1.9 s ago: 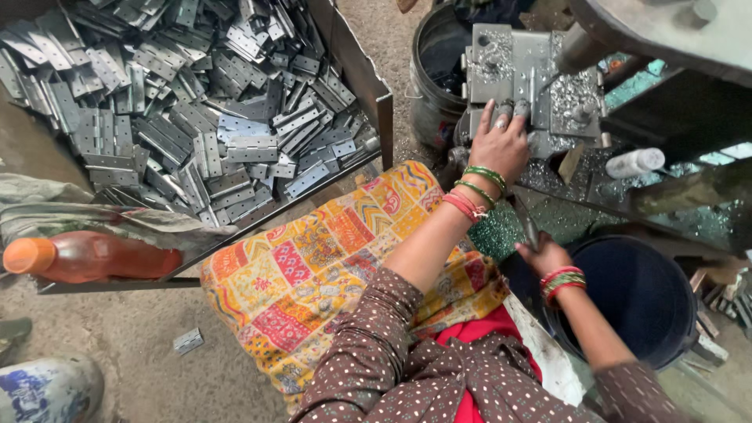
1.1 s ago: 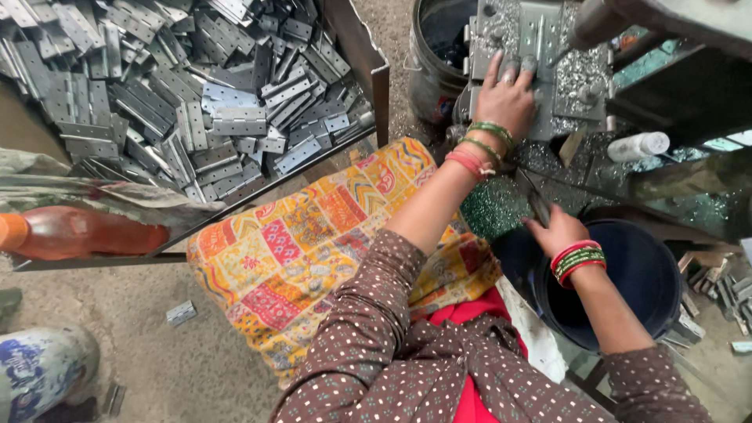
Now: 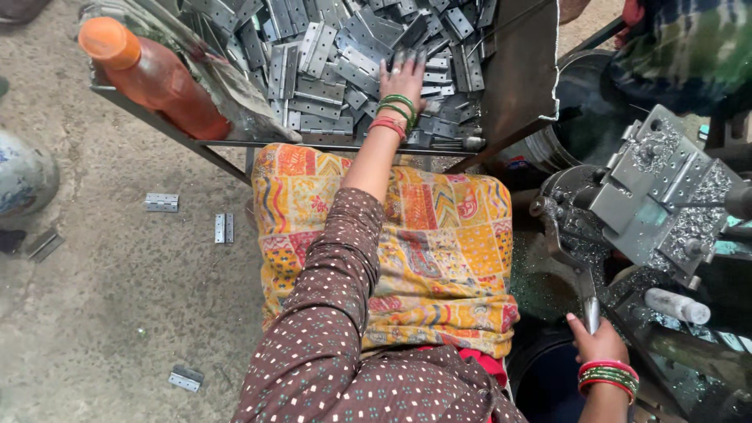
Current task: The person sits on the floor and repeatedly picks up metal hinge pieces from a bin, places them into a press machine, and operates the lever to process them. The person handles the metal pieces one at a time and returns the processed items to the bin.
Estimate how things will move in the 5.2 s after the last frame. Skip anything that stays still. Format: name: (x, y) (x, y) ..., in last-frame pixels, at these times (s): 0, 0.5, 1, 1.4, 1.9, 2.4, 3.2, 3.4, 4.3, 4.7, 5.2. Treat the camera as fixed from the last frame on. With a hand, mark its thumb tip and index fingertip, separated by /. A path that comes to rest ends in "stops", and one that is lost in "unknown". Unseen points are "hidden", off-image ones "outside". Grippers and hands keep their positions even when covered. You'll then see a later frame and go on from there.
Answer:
metal press lever: (590, 300) (595, 299) (598, 297) (591, 299) (570, 301) (583, 296) (559, 297) (564, 294) (585, 295) (560, 297) (608, 310)
steel hinge: (680, 177) (680, 177) (680, 177) (680, 177) (708, 162) (711, 159) (708, 154) (721, 150) hidden hidden hidden
steel hinge: hidden (435, 96) (665, 187) (664, 224) (675, 209) (676, 206) (679, 197) (691, 194) (702, 172) (702, 169) hidden
left hand: (424, 104)/(423, 53) (440, 118)/(456, 102) (636, 215)/(670, 195) (629, 244)/(649, 210) (646, 230)/(652, 212) (646, 232)/(641, 221) (649, 220)/(654, 205) (648, 226)/(653, 209) (656, 204)/(662, 188) (655, 204)/(645, 204) (645, 273)/(653, 262)
right hand: (568, 315)/(582, 329) (572, 314)/(583, 331) (577, 309)/(594, 317) (573, 309)/(592, 318) (556, 307)/(569, 314) (563, 309)/(576, 319) (543, 303)/(554, 313) (545, 304)/(557, 313) (561, 313)/(580, 324) (546, 304)/(557, 310) (617, 317)/(642, 318)

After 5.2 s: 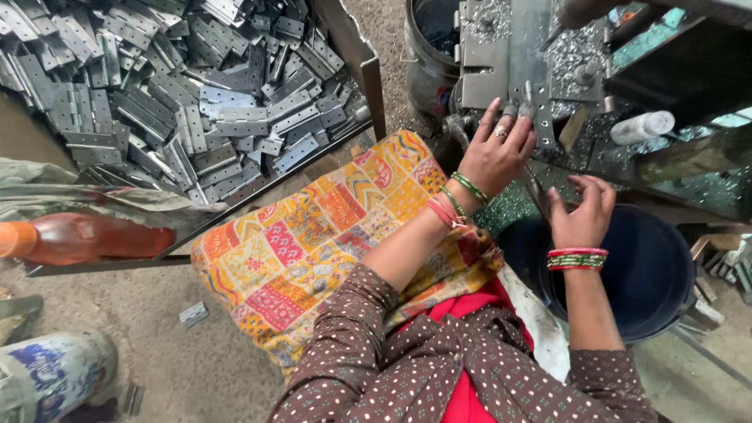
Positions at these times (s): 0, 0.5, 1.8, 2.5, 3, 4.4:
metal press lever: (537, 194) (537, 194) (533, 188) (533, 196) (527, 203) (524, 181)
steel hinge: (529, 108) (481, 74) (532, 55) (530, 50) (533, 51) (562, 43)
left hand: (526, 148)/(526, 135) (515, 103)/(519, 80) (523, 99)/(521, 74) (517, 96)/(514, 80) (521, 94)/(520, 76) (306, 132)/(307, 123)
right hand: (549, 196)/(569, 183) (548, 197)/(563, 188) (524, 217)/(549, 216) (524, 218)/(548, 219) (520, 218)/(543, 216) (521, 209)/(544, 218)

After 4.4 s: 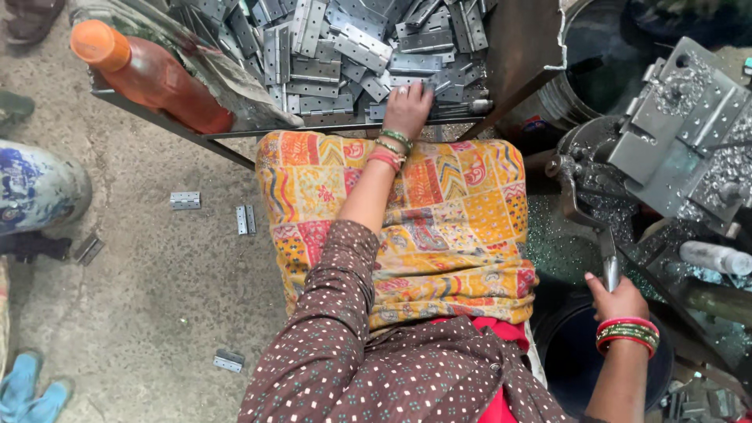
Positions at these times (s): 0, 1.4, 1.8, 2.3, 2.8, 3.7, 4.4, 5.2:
metal press lever: (607, 253) (599, 261) (589, 264) (579, 263) (581, 269) (576, 267) (578, 267) (609, 260)
steel hinge: (729, 147) (731, 109) (741, 105) (741, 105) (750, 94) hidden hidden hidden
steel hinge: (411, 85) (693, 160) (696, 157) (699, 156) (703, 146) (714, 134) (717, 120) hidden
left hand: (422, 97)/(426, 89) (665, 191)/(673, 168) (669, 189)/(673, 168) (666, 192)/(672, 170) (669, 179)/(670, 165) (667, 177)/(667, 163) (684, 160)/(669, 150) (723, 194)/(733, 185)
right hand: (586, 276)/(601, 294) (583, 277)/(601, 288) (571, 274)/(583, 282) (559, 273)/(570, 279) (567, 279)/(580, 287) (562, 277)/(574, 283) (563, 277)/(576, 280) (591, 275)/(605, 287)

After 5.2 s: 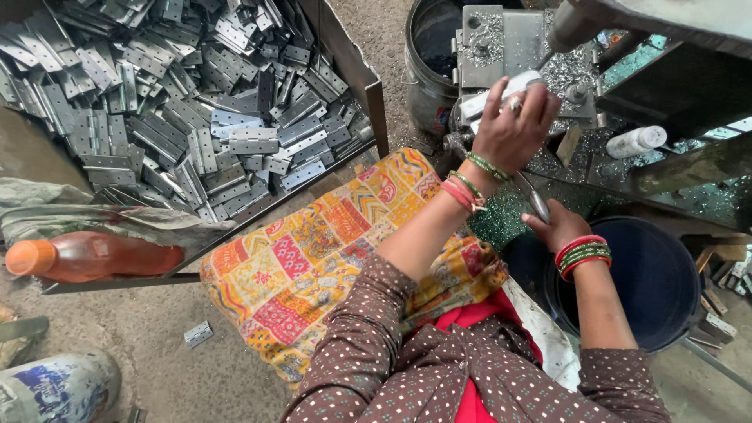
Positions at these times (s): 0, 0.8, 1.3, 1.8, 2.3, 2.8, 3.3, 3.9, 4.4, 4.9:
metal press lever: (532, 199) (532, 201) (519, 214) (521, 211) (537, 193) (529, 205) (520, 207) (519, 212) (517, 185) (539, 199)
steel hinge: (503, 96) (521, 97) (524, 92) (527, 74) (527, 58) (526, 60) (526, 56) (521, 47) stops
left hand: (541, 111)/(542, 101) (517, 128)/(513, 107) (517, 129)/(514, 110) (517, 120)/(514, 106) (517, 112)/(516, 103) (515, 112)/(514, 98) (514, 110)/(511, 95) (517, 95)/(517, 91) (339, 135)/(327, 116) (327, 161)/(321, 155)
right hand: (524, 220)/(546, 222) (524, 220)/(544, 218) (512, 232)/(530, 226) (515, 228)/(529, 227) (528, 221)/(555, 219) (520, 224)/(538, 221) (509, 225)/(521, 223) (512, 227)/(529, 226) (518, 217)/(542, 221) (530, 226)/(548, 232)

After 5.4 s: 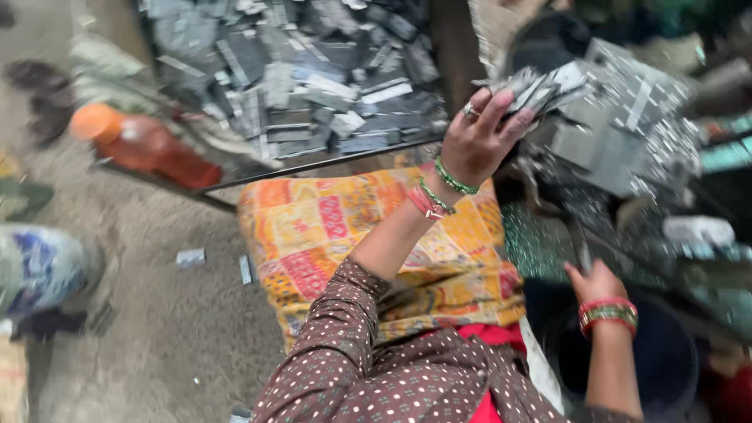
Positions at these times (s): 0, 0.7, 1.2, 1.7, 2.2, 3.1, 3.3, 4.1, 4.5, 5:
metal press lever: (582, 247) (584, 249) (576, 256) (587, 254) (568, 259) (584, 255) (570, 262) (575, 250) (593, 254) (588, 251)
steel hinge: (640, 103) (640, 103) (657, 83) (660, 84) (665, 75) hidden hidden hidden hidden hidden
steel hinge: (541, 90) (615, 161) (636, 135) (637, 137) (641, 130) (650, 104) (670, 104) hidden hidden hidden
steel hinge: hidden hidden hidden hidden hidden hidden hidden (646, 191) (627, 149) (635, 144)
left hand: (513, 127)/(529, 110) (599, 200)/(600, 171) (616, 167)/(616, 152) (610, 174)/(608, 163) (614, 169)/(615, 159) (623, 146)/(624, 138) (639, 139)/(644, 121) (620, 204)/(636, 190) (614, 166)/(625, 149) (612, 179)/(617, 164)
right hand: (568, 265)/(589, 274) (568, 268)/(595, 276) (562, 267)/(579, 273) (569, 275)/(591, 282) (558, 273)/(575, 275) (570, 278)/(592, 289) (556, 271)/(572, 276) (558, 265)/(586, 273) (576, 265)/(601, 272) (574, 267)/(598, 275)

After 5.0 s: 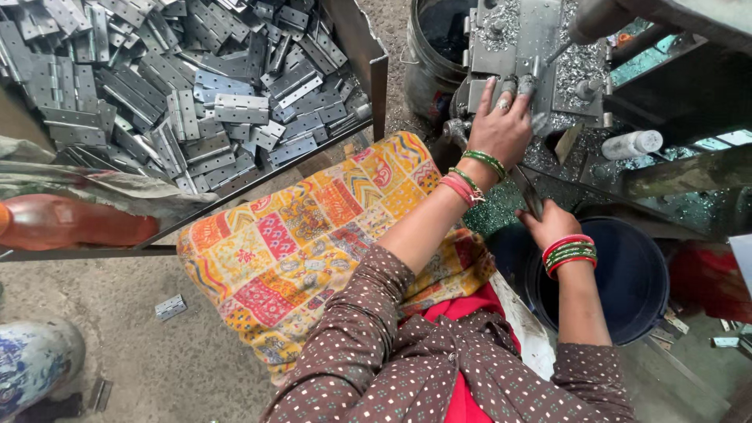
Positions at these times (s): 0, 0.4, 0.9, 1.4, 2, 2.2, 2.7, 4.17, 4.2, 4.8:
metal press lever: (529, 194) (517, 206) (518, 205) (530, 193) (530, 197) (530, 195) (521, 204) (513, 191) (513, 190) (526, 191)
steel hinge: (535, 82) (538, 79) (536, 71) (537, 54) (540, 52) (539, 53) (539, 51) (545, 38) stops
steel hinge: hidden hidden hidden hidden hidden hidden hidden (290, 137) (290, 136) (364, 100)
left hand: (523, 122)/(524, 106) (522, 119)/(521, 104) (525, 106)/(523, 88) (521, 108)/(518, 97) (526, 102)/(525, 91) (524, 107)/(522, 96) (523, 106)/(523, 91) (266, 134)/(262, 128) (266, 134)/(263, 128) (319, 92)/(319, 81)
right hand: (519, 213)/(544, 214) (506, 221)/(519, 222) (510, 221)/(529, 224) (519, 218)/(539, 218) (518, 217)/(539, 216) (519, 215)/(543, 217) (511, 218)/(530, 218) (506, 219)/(524, 228) (506, 219)/(524, 227) (517, 216)/(539, 222)

